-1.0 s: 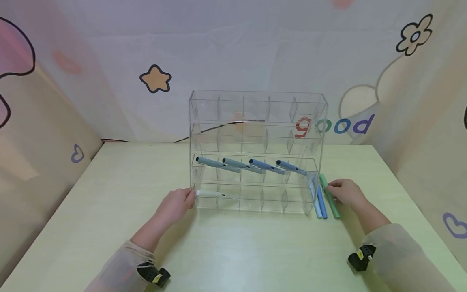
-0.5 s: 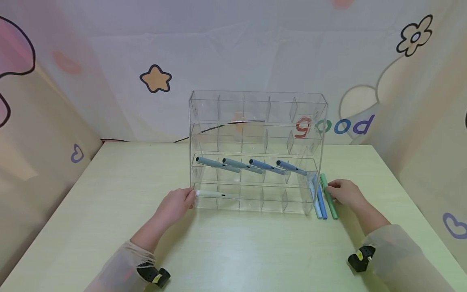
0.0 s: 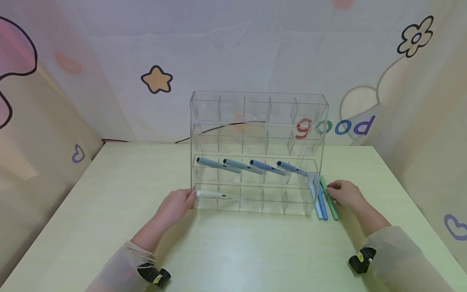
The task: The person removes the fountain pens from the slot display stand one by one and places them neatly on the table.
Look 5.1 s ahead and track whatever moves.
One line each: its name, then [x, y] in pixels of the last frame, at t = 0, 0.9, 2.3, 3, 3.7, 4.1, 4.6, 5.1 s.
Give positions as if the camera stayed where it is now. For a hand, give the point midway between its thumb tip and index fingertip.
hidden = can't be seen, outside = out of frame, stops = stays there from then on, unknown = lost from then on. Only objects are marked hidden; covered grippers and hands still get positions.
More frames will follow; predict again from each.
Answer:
right hand: [324, 186] [323, 186] [321, 183] [315, 183] [315, 184] [315, 182] [292, 188] [266, 187]

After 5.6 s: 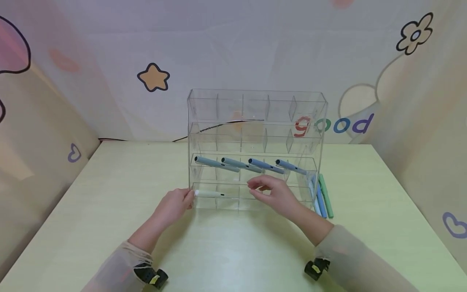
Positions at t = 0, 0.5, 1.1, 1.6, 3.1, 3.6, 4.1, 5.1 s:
white fountain pen: [216, 195] [216, 195] [213, 194] [213, 194] [252, 183] [293, 186] [325, 182] [338, 194]
right hand: [250, 186] [237, 187] [221, 190] [216, 192] [254, 182] [291, 185] [321, 176] [332, 181]

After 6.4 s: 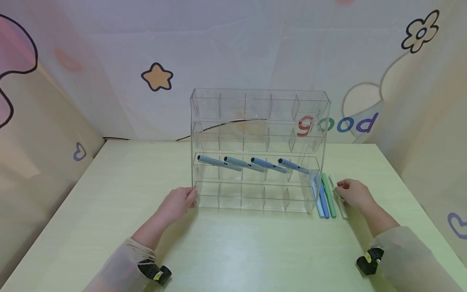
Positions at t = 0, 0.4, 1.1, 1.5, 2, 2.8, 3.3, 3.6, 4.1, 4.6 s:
slate-blue fountain pen: [294, 166] [294, 166] [294, 166] [294, 166] [294, 166] [294, 166] [297, 164] [302, 161] [312, 157] [325, 159]
right hand: [333, 185] [330, 184] [331, 175] [330, 161] [311, 160] [287, 165] [291, 162] [298, 159] [310, 156] [322, 156]

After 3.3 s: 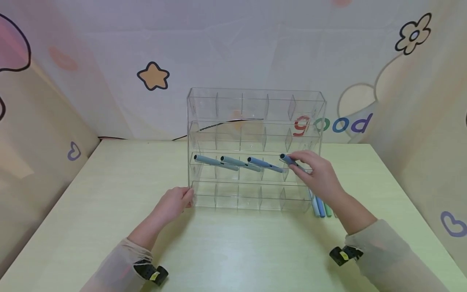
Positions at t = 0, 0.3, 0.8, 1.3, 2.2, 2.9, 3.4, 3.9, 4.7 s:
slate-blue fountain pen: [293, 164] [298, 161] [308, 156] [321, 158] [337, 168] [341, 177] [343, 187] [342, 191] [343, 193]
right hand: [287, 162] [294, 158] [306, 156] [318, 155] [333, 159] [336, 165] [336, 172] [333, 176] [334, 178]

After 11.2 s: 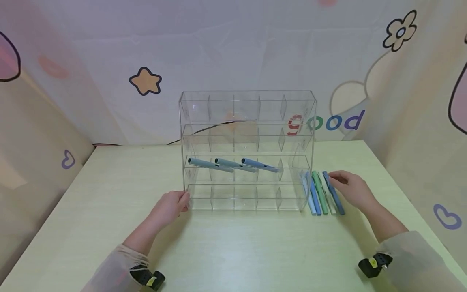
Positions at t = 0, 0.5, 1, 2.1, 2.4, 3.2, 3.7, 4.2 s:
right hand: [324, 174] [316, 172] [314, 167] [286, 163] [278, 162] [258, 164] [256, 164] [262, 158]

